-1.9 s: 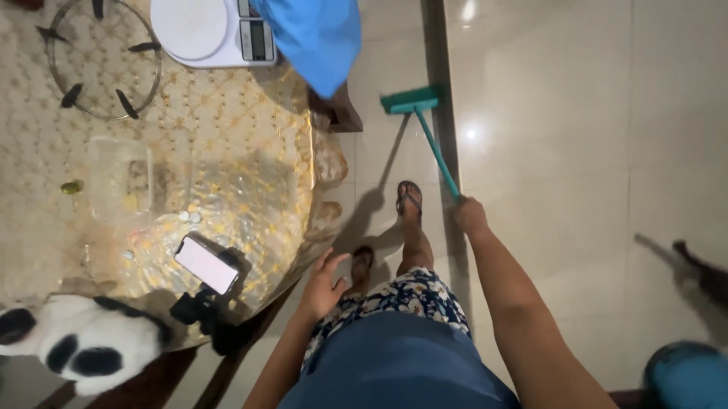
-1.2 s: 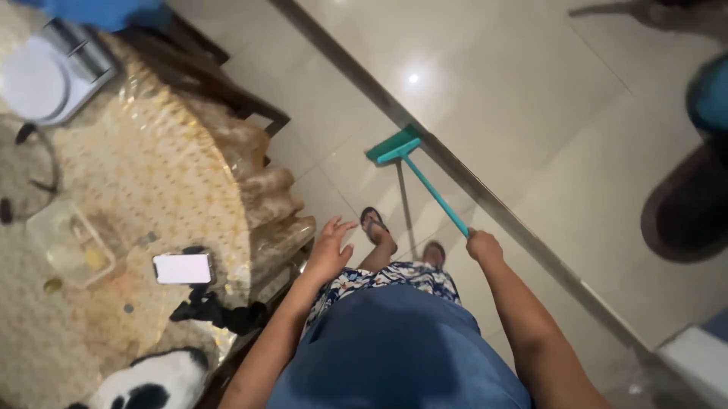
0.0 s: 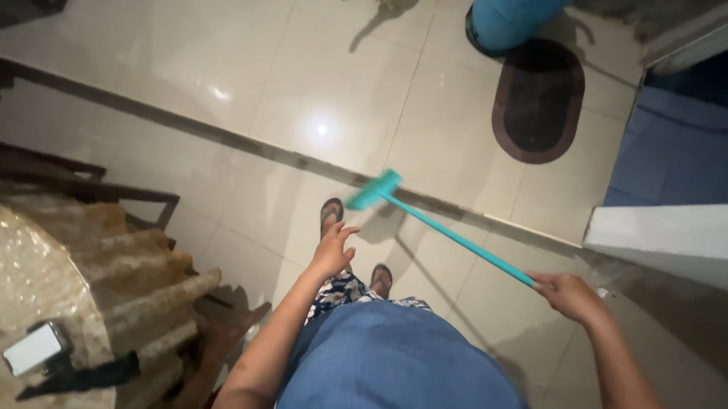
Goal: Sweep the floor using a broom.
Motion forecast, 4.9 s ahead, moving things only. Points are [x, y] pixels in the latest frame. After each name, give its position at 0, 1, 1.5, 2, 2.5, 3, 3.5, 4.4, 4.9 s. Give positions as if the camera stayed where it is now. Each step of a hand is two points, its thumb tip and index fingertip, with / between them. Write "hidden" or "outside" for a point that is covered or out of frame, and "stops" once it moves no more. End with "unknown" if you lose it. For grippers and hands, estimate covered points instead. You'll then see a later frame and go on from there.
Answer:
teal broom: [432, 224] [373, 70] [437, 162] [418, 146] [499, 240] [501, 168] [494, 224] [413, 258] [531, 294]
left hand: [352, 251]/[357, 229] [293, 146]/[299, 127] [331, 144]/[343, 131] [350, 160]/[366, 145] [376, 258]/[390, 242] [387, 252]/[397, 234] [410, 249]/[422, 230] [392, 346]/[394, 323] [401, 322]/[406, 300]
right hand: [534, 285]/[527, 274] [411, 123]/[411, 130] [496, 214]/[496, 215] [441, 218]/[439, 211] [535, 332]/[535, 322] [517, 234]/[517, 222] [539, 294]/[530, 281] [456, 303]/[445, 293] [561, 346]/[565, 345]

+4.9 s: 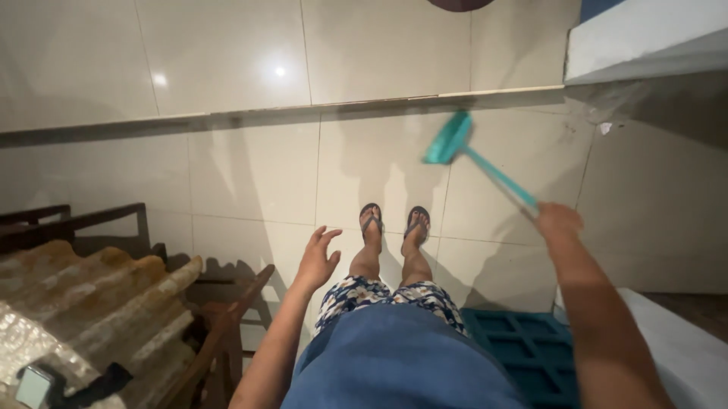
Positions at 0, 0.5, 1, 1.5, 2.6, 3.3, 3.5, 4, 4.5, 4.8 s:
teal broom: [488, 168] [441, 192] [495, 194] [644, 187] [676, 149] outside [722, 150] outside outside outside
left hand: [338, 255]/[337, 232] [350, 244]/[354, 221] [416, 256]/[416, 233] [494, 278]/[494, 254] [591, 226]/[585, 206] [691, 254]/[679, 232] [698, 259]/[684, 238] [704, 256]/[693, 234] outside outside
right hand: [529, 211]/[537, 208] [502, 239]/[497, 238] [545, 223]/[544, 222] [691, 220]/[686, 224] outside outside outside outside outside outside

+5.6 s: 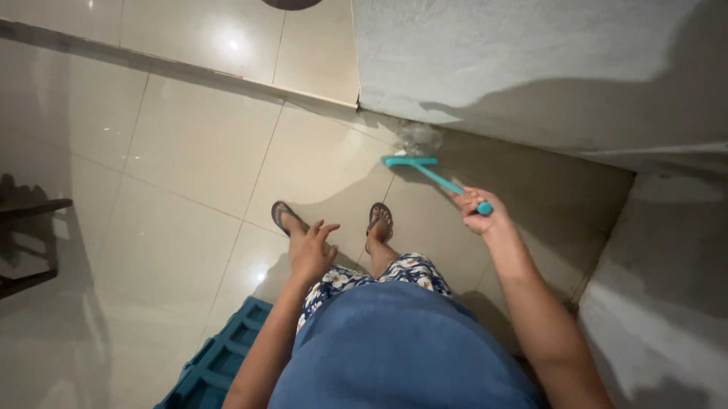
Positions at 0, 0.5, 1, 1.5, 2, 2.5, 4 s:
teal broom: [437, 180] [421, 146] [423, 126] [423, 126] hidden hidden hidden
left hand: [335, 249]/[336, 226] [329, 259]/[329, 235] [330, 253]/[329, 229] [259, 240]/[248, 216] [111, 307]/[85, 292] [55, 350]/[23, 350] outside
right hand: [466, 188]/[452, 191] [458, 115]/[439, 123] [463, 111]/[437, 121] [317, 150]/[314, 144] [88, 258]/[84, 244] outside outside

